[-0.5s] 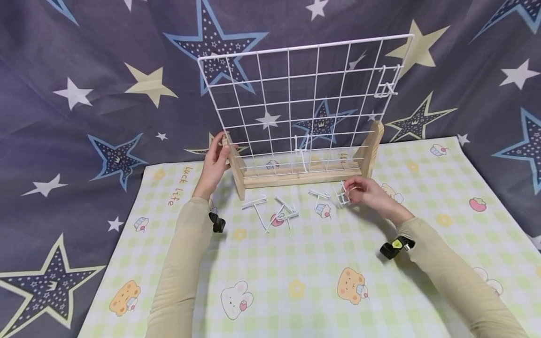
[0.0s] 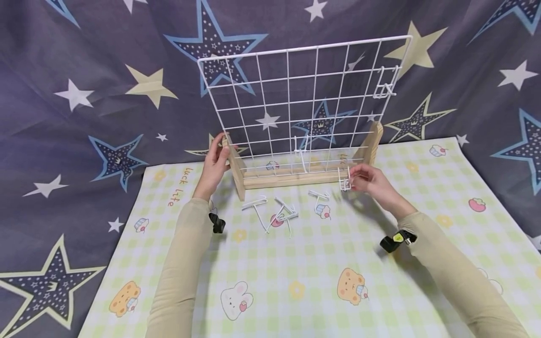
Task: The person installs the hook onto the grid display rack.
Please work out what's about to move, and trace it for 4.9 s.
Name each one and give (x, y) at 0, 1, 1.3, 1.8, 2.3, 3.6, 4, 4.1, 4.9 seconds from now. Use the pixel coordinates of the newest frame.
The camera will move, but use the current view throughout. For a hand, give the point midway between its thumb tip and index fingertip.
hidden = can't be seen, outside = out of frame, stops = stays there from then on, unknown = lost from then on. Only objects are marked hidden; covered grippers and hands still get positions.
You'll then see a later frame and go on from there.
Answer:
white wire hook: (345, 180) (339, 164) (340, 158) stops
right hand: (343, 178) (337, 161) (336, 155) (335, 154) (336, 154) (337, 168) (337, 173) (337, 175) (323, 196)

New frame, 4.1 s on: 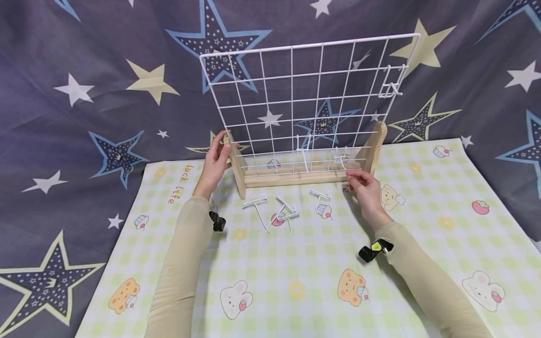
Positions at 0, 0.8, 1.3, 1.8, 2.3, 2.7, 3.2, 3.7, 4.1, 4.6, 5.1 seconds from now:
white wire hook: (320, 196) (320, 196) (321, 197) (320, 197) (321, 201) (321, 205) (320, 206) (318, 207) (322, 205) (326, 197) (321, 192)
right hand: (339, 175) (324, 196) (322, 199) (317, 202) (319, 200) (316, 200) (316, 200) (314, 204) (317, 200) (324, 194) (318, 189)

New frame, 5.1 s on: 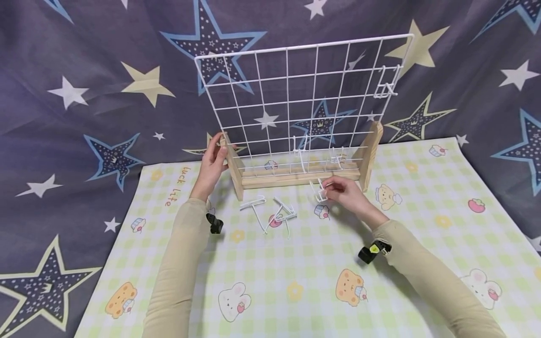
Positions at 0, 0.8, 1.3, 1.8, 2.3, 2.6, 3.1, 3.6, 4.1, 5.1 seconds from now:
white wire hook: (319, 192) (318, 173) (321, 165) (326, 152) (326, 137) (326, 130) (322, 130) stops
right hand: (315, 190) (314, 172) (319, 164) (324, 151) (323, 136) (323, 129) (319, 129) (321, 142) (326, 148) (344, 158)

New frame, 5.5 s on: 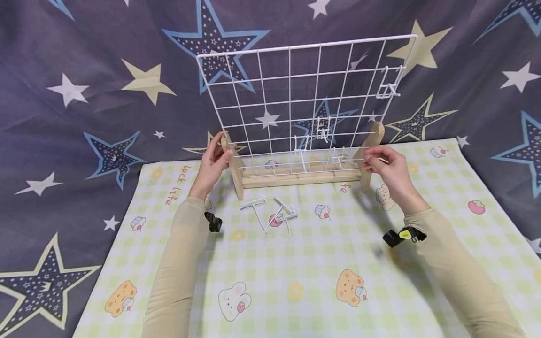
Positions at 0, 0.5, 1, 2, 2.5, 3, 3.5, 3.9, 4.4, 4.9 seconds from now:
left hand: (222, 141) (224, 143) (223, 152) (221, 173) (226, 180) (230, 186) (245, 193) (250, 196) (260, 195) (268, 193)
right hand: (357, 155) (373, 145) (378, 130) (369, 125) stops

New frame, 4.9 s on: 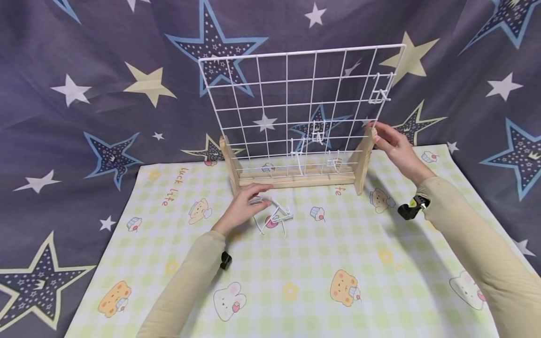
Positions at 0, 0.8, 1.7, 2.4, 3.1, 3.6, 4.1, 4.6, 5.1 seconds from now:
white wire hook: (276, 209) (277, 208) (278, 209) (269, 200) (260, 184) (260, 180) (260, 168) (264, 157) (271, 147)
long white wire hook: (256, 221) (256, 221) (267, 213) (259, 209) stops
left hand: (265, 194) (275, 201) (270, 203) (262, 196) (251, 181) (248, 177) (249, 163) (252, 151) (259, 141)

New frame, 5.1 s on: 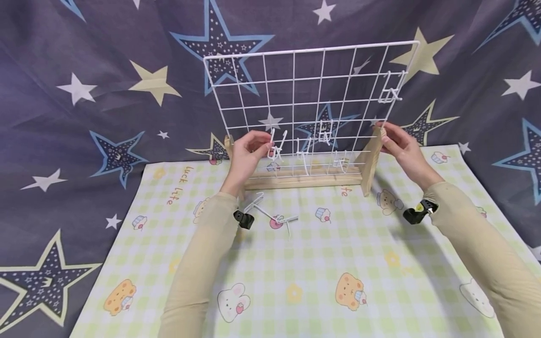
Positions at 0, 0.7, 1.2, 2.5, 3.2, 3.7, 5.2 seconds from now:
white wire hook: (276, 147) (282, 136) stops
left hand: (264, 141) (270, 130) (269, 136) (266, 156) (262, 174) (253, 186) (248, 202)

